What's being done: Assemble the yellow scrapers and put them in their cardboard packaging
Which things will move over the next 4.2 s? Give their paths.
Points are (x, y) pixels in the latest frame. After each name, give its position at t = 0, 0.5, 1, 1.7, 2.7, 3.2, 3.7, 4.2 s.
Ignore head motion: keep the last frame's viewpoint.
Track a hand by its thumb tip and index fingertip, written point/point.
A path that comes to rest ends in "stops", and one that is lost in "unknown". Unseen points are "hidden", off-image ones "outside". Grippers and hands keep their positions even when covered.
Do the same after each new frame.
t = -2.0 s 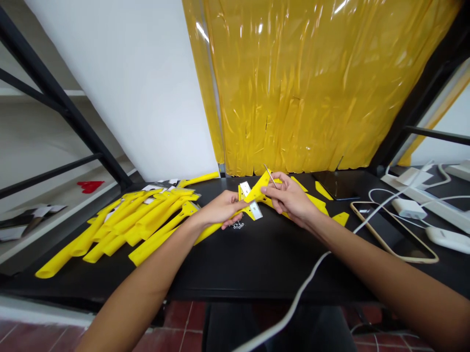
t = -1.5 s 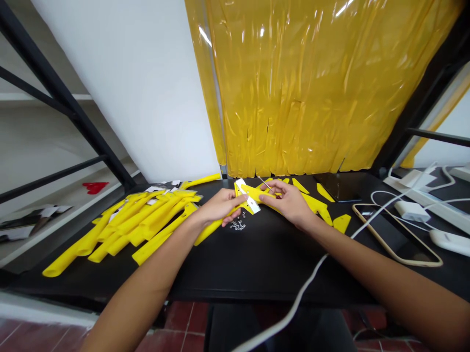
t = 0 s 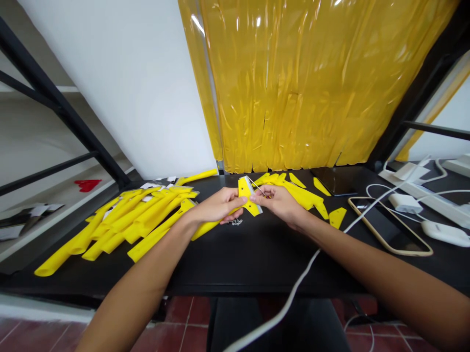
yellow scraper handle with blade: (226, 211) (225, 212) (215, 203) (207, 202) (227, 219) (226, 215) (231, 205) (205, 193)
yellow triangular clamp plate: (248, 197) (247, 197) (235, 185) (227, 184) (251, 204) (249, 202) (256, 198) (221, 175)
small screwdriver: (260, 191) (262, 187) (260, 191) (252, 209) (258, 192) (257, 192) (269, 183) (247, 211)
left hand: (251, 201)/(246, 207) (251, 199)/(243, 208) (237, 190)/(234, 198) (229, 188)/(222, 197) (253, 206)/(245, 216) (253, 206)/(243, 220) (248, 205)/(258, 188) (226, 181)/(219, 189)
right hand: (248, 199)/(253, 199) (249, 196)/(252, 198) (249, 199)/(250, 194) (247, 215)/(246, 216) (249, 197)/(248, 196) (246, 199)/(251, 204) (253, 190)/(264, 194) (243, 218)/(236, 215)

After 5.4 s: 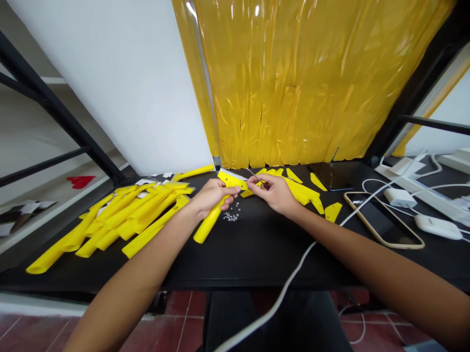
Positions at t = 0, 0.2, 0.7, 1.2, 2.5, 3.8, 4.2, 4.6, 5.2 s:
yellow scraper handle with blade: (218, 206) (220, 208) (220, 208) (220, 208) (216, 199) (213, 198) (214, 194) stops
yellow triangular clamp plate: (232, 182) (233, 182) (234, 183) (235, 184) (222, 172) stops
left hand: (243, 190)/(236, 196) (247, 191)/(239, 198) (246, 192)/(240, 198) (248, 193)/(241, 200) (234, 179)/(229, 185) (232, 178)/(225, 192) (231, 176)/(226, 187) (231, 176)/(226, 185) (229, 175)/(223, 185)
right hand: (248, 185)/(246, 187) (247, 187)/(244, 188) (247, 187)/(248, 183) (248, 188)/(249, 188) (254, 185)/(247, 181) (254, 183)/(246, 182) (254, 184)/(254, 187) (255, 182)/(256, 185) (258, 178)/(258, 189)

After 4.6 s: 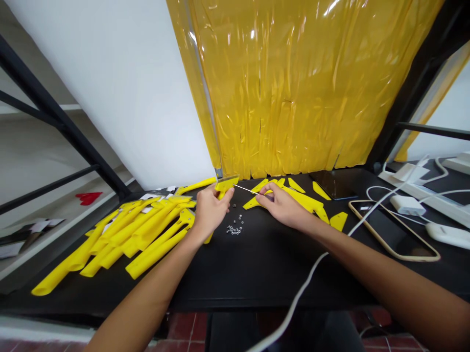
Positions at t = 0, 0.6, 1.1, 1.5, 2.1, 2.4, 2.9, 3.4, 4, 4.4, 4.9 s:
small screwdriver: (256, 193) (256, 192) (255, 193) (256, 190) (256, 190) (254, 191) (254, 191) (255, 190) (255, 191) (255, 191) (266, 177)

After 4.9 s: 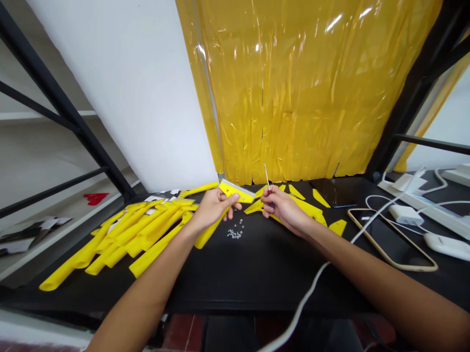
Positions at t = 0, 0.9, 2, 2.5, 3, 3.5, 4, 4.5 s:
yellow scraper handle with blade: (220, 215) (243, 230) stops
left hand: (243, 196)/(239, 203) (234, 209)/(237, 206) (247, 203)/(252, 201) (248, 208)/(253, 205) (249, 209)/(252, 206) (245, 208)/(255, 205) (243, 206)/(254, 201) (245, 209)/(251, 207)

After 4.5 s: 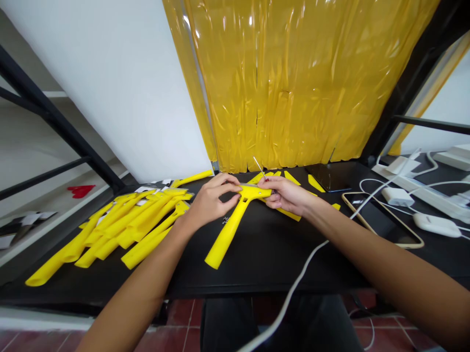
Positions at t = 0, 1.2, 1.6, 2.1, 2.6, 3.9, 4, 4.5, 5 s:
yellow scraper handle with blade: (234, 220) (208, 178) (217, 180) (219, 184) (225, 177) (238, 179) (240, 179) (240, 184) (218, 195)
yellow triangular clamp plate: hidden hidden hidden hidden hidden (250, 188) (251, 187) (240, 185) (226, 170)
small screwdriver: (263, 173) (246, 216) (253, 188) (255, 188) (260, 176) (272, 179) (274, 178) (272, 179) (249, 183)
left hand: (238, 196)/(244, 194) (234, 189)/(227, 187) (249, 198)/(241, 192) (248, 199)/(241, 194) (251, 195)/(247, 193) (242, 193)/(249, 192) (239, 194)/(251, 191) (236, 190)/(238, 185) (224, 178)/(220, 177)
right hand: (257, 187)/(264, 187) (243, 218)/(240, 221) (244, 193)/(245, 194) (246, 193)/(249, 195) (247, 187)/(255, 191) (255, 181)/(259, 187) (257, 181)/(261, 187) (266, 165)/(265, 185) (255, 190)/(242, 181)

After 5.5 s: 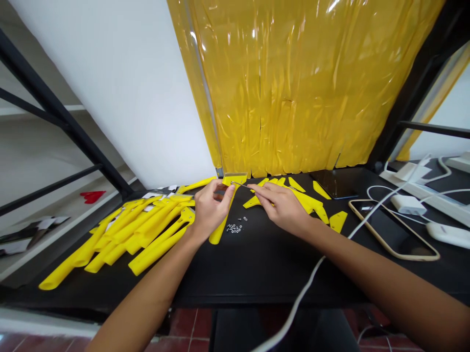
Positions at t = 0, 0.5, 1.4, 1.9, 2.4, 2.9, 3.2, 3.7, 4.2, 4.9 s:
right hand: (259, 197)/(247, 188) (259, 198)/(246, 187) (261, 190)/(259, 182) (259, 193)/(257, 193) (260, 191)/(255, 188) (258, 191)/(258, 190) (260, 191)/(258, 194) (261, 190)/(260, 193) (260, 191)/(258, 195) (258, 188)/(263, 204)

